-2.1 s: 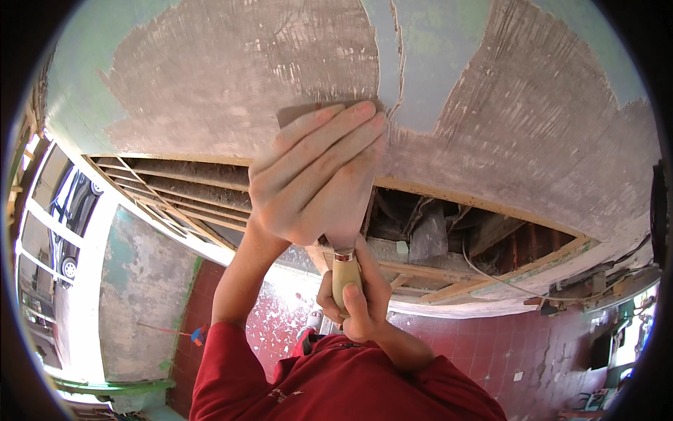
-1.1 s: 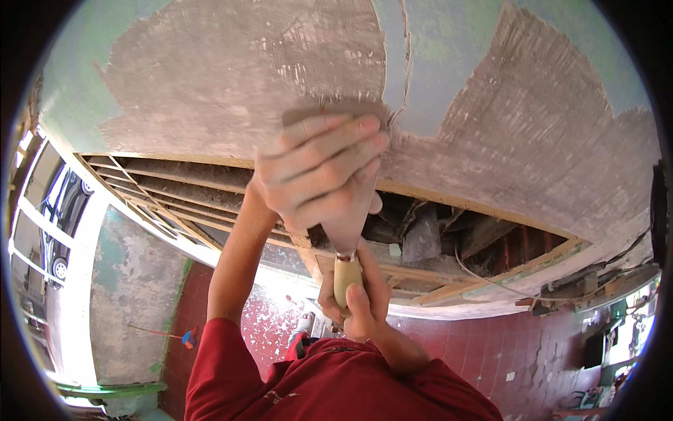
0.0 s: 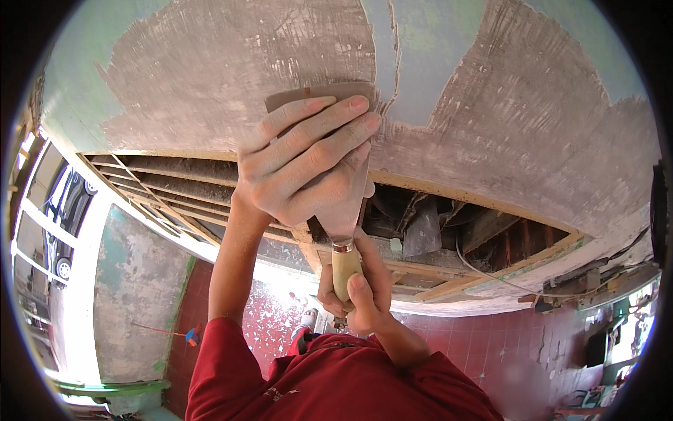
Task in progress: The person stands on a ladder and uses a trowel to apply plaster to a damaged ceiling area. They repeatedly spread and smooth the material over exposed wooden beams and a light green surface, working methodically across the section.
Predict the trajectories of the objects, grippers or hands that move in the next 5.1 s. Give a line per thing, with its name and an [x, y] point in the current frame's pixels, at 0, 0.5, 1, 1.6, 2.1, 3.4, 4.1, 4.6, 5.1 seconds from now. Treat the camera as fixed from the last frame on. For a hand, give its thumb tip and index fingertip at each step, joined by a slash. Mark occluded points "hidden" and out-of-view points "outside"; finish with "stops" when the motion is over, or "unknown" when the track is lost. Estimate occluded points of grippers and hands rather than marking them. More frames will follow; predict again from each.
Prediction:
metal scraper with wooden handle: [339, 203] [344, 213] [339, 201] [341, 205] [348, 214] [350, 192] [351, 194] [349, 203] [347, 211]
left hand: [369, 171]/[355, 158] [361, 162]/[352, 170] [362, 153]/[357, 161] [367, 158]/[371, 146] [372, 160]/[376, 152] [378, 139]/[382, 128] [376, 143]/[381, 130] [372, 154]/[378, 140] [368, 159]/[373, 148]

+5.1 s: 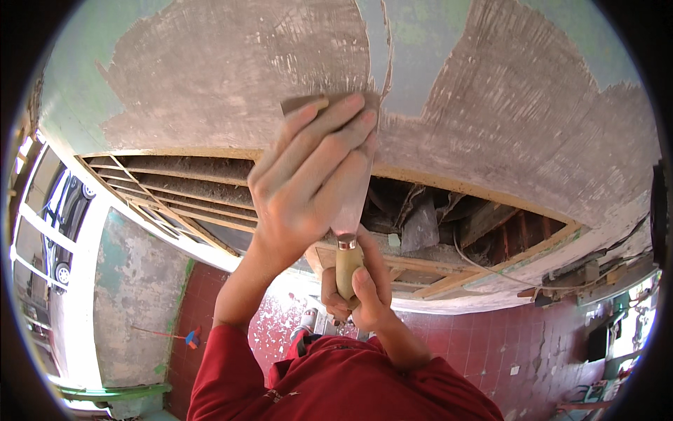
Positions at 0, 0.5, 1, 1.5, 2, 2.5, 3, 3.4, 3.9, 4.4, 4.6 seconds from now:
metal scraper with wooden handle: [345, 201] [345, 193] [343, 205] [341, 199] [343, 205] [341, 196] [343, 199] [338, 204] [339, 192] [336, 202] [333, 190]
left hand: [364, 150]/[368, 140] [365, 145]/[369, 135] [351, 159]/[365, 144] [356, 141]/[370, 119] [355, 142]/[373, 122] [354, 146]/[368, 118] [354, 148]/[367, 121] [350, 149]/[366, 123] [352, 140]/[368, 114] [344, 149]/[358, 125] [344, 139]/[359, 115]
right hand: [362, 268]/[335, 221] [358, 264]/[338, 210] [359, 268]/[338, 223] [353, 269]/[336, 216] [355, 270]/[339, 218] [353, 267]/[337, 213] [353, 271]/[336, 218] [350, 268]/[332, 217] [351, 266]/[333, 209] [349, 268]/[328, 215] [347, 262]/[327, 207]

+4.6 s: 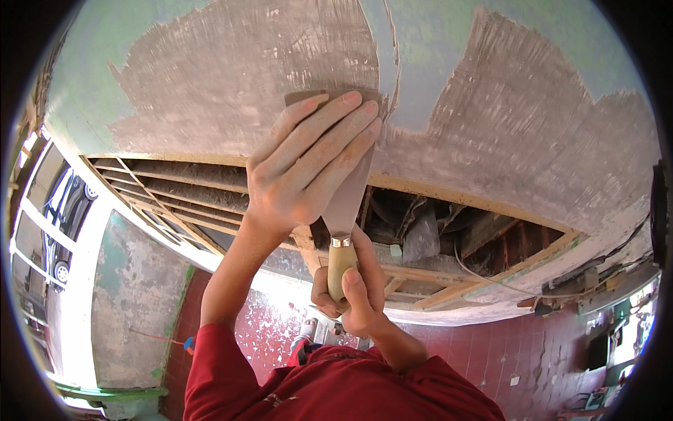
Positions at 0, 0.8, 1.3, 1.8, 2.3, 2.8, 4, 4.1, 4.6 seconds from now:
metal scraper with wooden handle: [340, 200] [345, 211] [348, 202] [347, 202] [353, 210] [358, 207] [354, 202] stops
left hand: [351, 151]/[366, 128] [349, 161]/[365, 135] [350, 156]/[367, 131] [349, 154]/[367, 129] [362, 162]/[380, 138] unknown
right hand: [352, 269]/[333, 216] [359, 273]/[336, 225] [366, 270]/[339, 221] [367, 270]/[337, 221] [364, 275]/[348, 225] [365, 272]/[350, 221] [362, 277]/[346, 221] [365, 277]/[348, 225] [358, 276]/[347, 219]

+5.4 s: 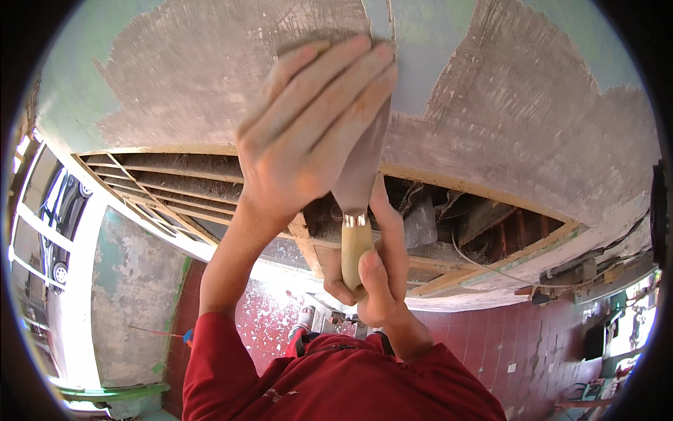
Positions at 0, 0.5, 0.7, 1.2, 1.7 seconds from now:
metal scraper with wooden handle: [352, 168] [355, 175] [352, 175] [346, 175] [340, 197]
left hand: [365, 104]/[381, 77] [362, 110]/[379, 85] [363, 109]/[382, 85] [355, 114]/[374, 87] [348, 133]/[367, 108]
right hand: [366, 253]/[363, 179] [369, 255]/[367, 195] [366, 257]/[365, 194] [359, 258]/[357, 195] [355, 270]/[351, 209]

